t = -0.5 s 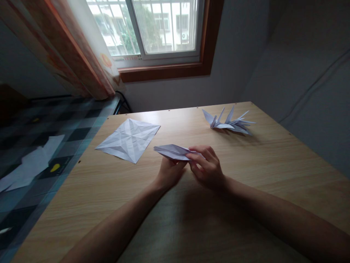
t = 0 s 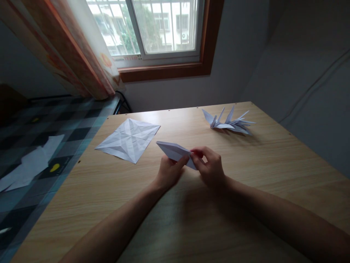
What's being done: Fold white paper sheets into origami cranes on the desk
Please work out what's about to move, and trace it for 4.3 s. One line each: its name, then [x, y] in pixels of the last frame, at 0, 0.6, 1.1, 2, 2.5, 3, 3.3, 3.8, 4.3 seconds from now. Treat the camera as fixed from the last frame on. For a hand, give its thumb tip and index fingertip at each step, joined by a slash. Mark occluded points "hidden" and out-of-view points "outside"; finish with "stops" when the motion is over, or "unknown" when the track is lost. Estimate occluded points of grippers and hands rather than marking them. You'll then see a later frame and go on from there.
white origami crane: [178, 154] [187, 153] [189, 155] [188, 153] [188, 154] [187, 154] [188, 152] [183, 153] [190, 161]
left hand: [188, 158]/[188, 157] [186, 153]/[182, 151] [186, 154]/[179, 149] [185, 155]/[179, 146] [182, 157]/[185, 154] [186, 157]/[182, 152] [187, 155]/[177, 144] [186, 156]/[186, 154] [187, 157]/[185, 155]
right hand: [193, 154]/[191, 154] [190, 153]/[191, 153] [190, 152]/[193, 152] [191, 153]/[195, 146] [192, 153]/[191, 151] [191, 156]/[190, 147] [191, 155]/[190, 146] [193, 154]/[192, 152] [195, 154]/[194, 152]

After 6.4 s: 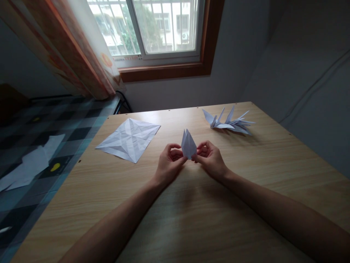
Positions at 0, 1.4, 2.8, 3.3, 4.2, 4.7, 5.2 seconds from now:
left hand: [189, 158]/[180, 150] [186, 154]/[184, 159] [177, 147]/[171, 144] [192, 160]/[189, 153] [188, 157]/[182, 150] [190, 159]/[178, 151] [186, 161]/[182, 161]
right hand: [191, 157]/[199, 150] [188, 159]/[190, 161] [191, 156]/[194, 159] [186, 166]/[188, 160] [192, 155]/[198, 150] [193, 158]/[197, 156] [192, 159]/[197, 153]

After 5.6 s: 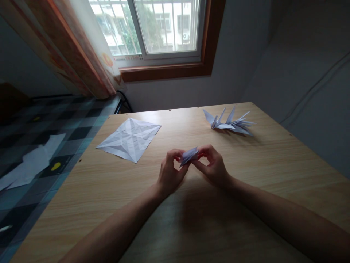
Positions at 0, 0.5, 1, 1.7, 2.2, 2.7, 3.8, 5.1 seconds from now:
white origami crane: [189, 156] [190, 158] [190, 159] [190, 158] [190, 160] [188, 165] stops
left hand: [188, 162]/[182, 158] [188, 166]/[185, 153] [187, 165]/[184, 154] [188, 164]/[186, 151] [188, 166]/[192, 155] [192, 158]/[190, 159] stops
right hand: [192, 162]/[198, 155] [196, 157]/[197, 151] [199, 154]/[198, 147] [197, 151]/[198, 153] [200, 152]/[196, 155] [192, 159]/[193, 157] [196, 155]/[194, 158] [196, 157]/[194, 161]

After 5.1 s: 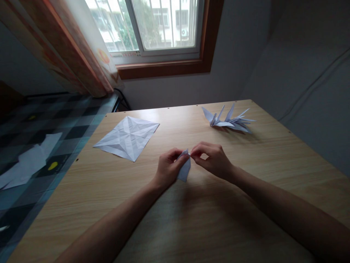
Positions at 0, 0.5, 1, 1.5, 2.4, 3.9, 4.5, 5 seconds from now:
white origami crane: [185, 166] [184, 166] [187, 165] [187, 156] [189, 162] [190, 159] [190, 154] [189, 138]
left hand: [189, 155]/[188, 157] [187, 155]/[187, 158] [191, 158]/[182, 152] [187, 156]/[177, 153] [192, 168]/[186, 168] [189, 163]/[186, 166] [185, 155]/[185, 161] [171, 141]/[169, 145]
right hand: [194, 155]/[193, 160] [192, 159]/[191, 159] [191, 153]/[193, 157] [192, 148]/[195, 152] [190, 161]/[193, 165] [195, 158]/[199, 161] [195, 151]/[197, 158] [209, 135]/[210, 138]

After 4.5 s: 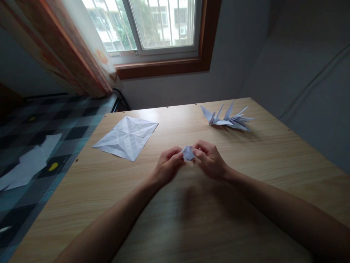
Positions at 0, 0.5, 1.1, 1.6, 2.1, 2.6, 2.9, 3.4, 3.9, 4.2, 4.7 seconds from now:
white origami crane: [188, 153] [188, 138] [187, 138] [195, 136] [210, 123] [212, 121] stops
creased white paper sheet: [127, 136] [127, 136] [127, 136] [127, 136] [127, 136] [127, 136] [126, 137] [180, 156] [183, 158] [184, 158] [183, 164]
left hand: [184, 154]/[184, 160] [170, 141]/[168, 144] [166, 140]/[163, 144] [166, 140]/[163, 144] [167, 141]/[164, 145] [161, 141]/[156, 137] [150, 142]/[140, 137] [185, 166]/[181, 148] [177, 163]/[169, 142] [173, 163]/[164, 143] [170, 158]/[164, 144]
right hand: [194, 150]/[196, 157] [208, 134]/[209, 137] [209, 134]/[211, 138] [213, 132]/[213, 135] [227, 122]/[225, 125] [233, 120]/[232, 124] [239, 123]/[242, 124] [200, 146]/[200, 135] [193, 167]/[196, 144] [205, 164]/[206, 144] [208, 157]/[199, 149]

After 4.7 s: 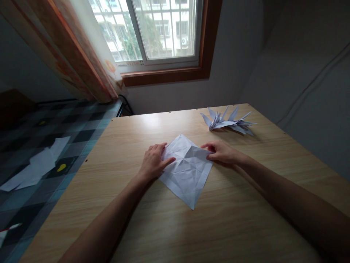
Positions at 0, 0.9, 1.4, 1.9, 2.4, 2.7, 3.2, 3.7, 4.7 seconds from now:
creased white paper sheet: [185, 163] [193, 159] [192, 162] [189, 155] [192, 155] [193, 154] [190, 156] [186, 158] [188, 158]
left hand: [174, 158]/[168, 145] [173, 167]/[173, 170] [169, 173]/[176, 168] [166, 158]/[156, 143] [192, 162]/[187, 147] [191, 165]/[187, 147] [190, 165]/[182, 147] [184, 169]/[176, 148] [173, 173]/[166, 150]
right hand: [208, 158]/[200, 150] [227, 184]/[224, 175] [220, 170]/[208, 164] [211, 155]/[212, 161] [207, 156]/[212, 138] [181, 161]/[179, 135] [179, 162]/[182, 145] [190, 166]/[191, 146] [209, 167]/[207, 146]

